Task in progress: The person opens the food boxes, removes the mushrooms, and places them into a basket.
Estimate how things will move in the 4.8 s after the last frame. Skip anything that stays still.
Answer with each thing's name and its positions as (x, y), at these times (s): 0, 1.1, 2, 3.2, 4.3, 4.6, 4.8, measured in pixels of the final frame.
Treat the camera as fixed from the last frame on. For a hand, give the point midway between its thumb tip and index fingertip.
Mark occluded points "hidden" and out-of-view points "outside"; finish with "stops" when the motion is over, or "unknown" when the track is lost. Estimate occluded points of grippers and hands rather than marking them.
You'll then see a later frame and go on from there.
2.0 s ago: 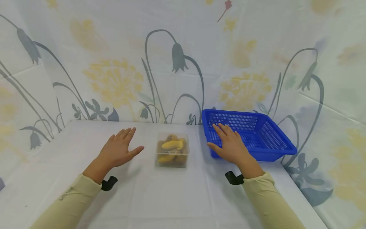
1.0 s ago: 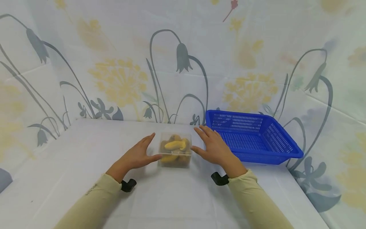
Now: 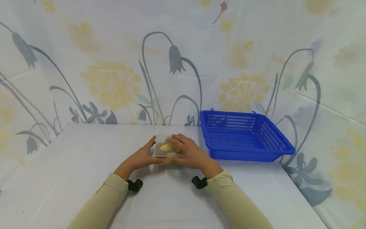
right hand: (171, 150) (169, 153) (169, 156) (170, 155) (170, 144) (172, 136) (175, 129)

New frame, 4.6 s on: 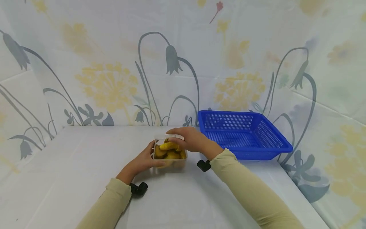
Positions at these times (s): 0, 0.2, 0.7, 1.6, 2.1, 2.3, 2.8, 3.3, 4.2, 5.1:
long yellow mushroom: (169, 146) (169, 146) (169, 146) (169, 146) (169, 146) (169, 146) (169, 146) (167, 147) (181, 133) (209, 123)
right hand: (170, 137) (174, 130) (181, 117) (184, 129) (183, 131) (183, 130) (179, 136) (175, 144) (187, 133) (215, 124)

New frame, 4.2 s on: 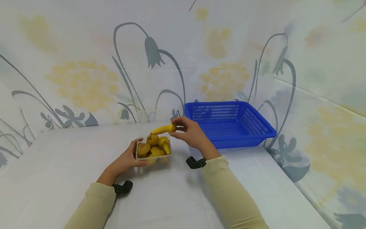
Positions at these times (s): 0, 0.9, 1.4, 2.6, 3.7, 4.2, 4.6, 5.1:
long yellow mushroom: (164, 129) (194, 117) (204, 119) (207, 129) hidden hidden hidden hidden
right hand: (173, 128) (201, 116) (211, 120) (211, 126) (196, 125) (184, 128) (176, 132) (169, 138)

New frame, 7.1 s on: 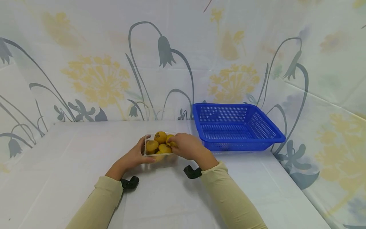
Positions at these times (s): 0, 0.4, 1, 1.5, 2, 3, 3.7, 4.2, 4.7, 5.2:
yellow mushroom with wide cap: (170, 141) (170, 141) (170, 139) (171, 140) (172, 140) (178, 132) (192, 123) (204, 119) (211, 121) (214, 127)
right hand: (172, 145) (172, 145) (173, 145) (174, 145) (177, 139) (185, 129) (200, 121) (212, 118) (219, 120) (220, 124)

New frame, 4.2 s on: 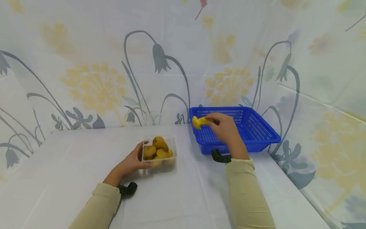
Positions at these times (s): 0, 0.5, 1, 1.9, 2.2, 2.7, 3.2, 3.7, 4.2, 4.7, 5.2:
yellow mushroom with wide cap: (200, 122) (207, 124) (210, 129) hidden hidden hidden hidden hidden hidden hidden hidden
right hand: (207, 120) (214, 122) (216, 127) (215, 129) (212, 128) (202, 129) (194, 132) (185, 137) (180, 140) (174, 142) (171, 144)

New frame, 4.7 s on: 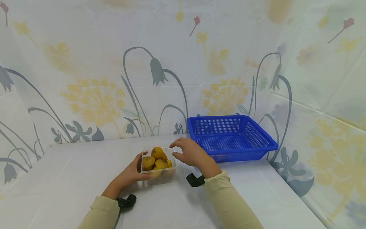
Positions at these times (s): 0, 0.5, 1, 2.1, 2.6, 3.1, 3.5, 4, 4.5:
plump yellow mushroom: (161, 165) (161, 165) (161, 165) (159, 165) (160, 164) (160, 164) (162, 162) (168, 155) (177, 148)
right hand: (173, 151) (169, 153) (164, 157) (159, 165) (159, 165) (162, 161) (166, 156) (173, 149) (183, 142)

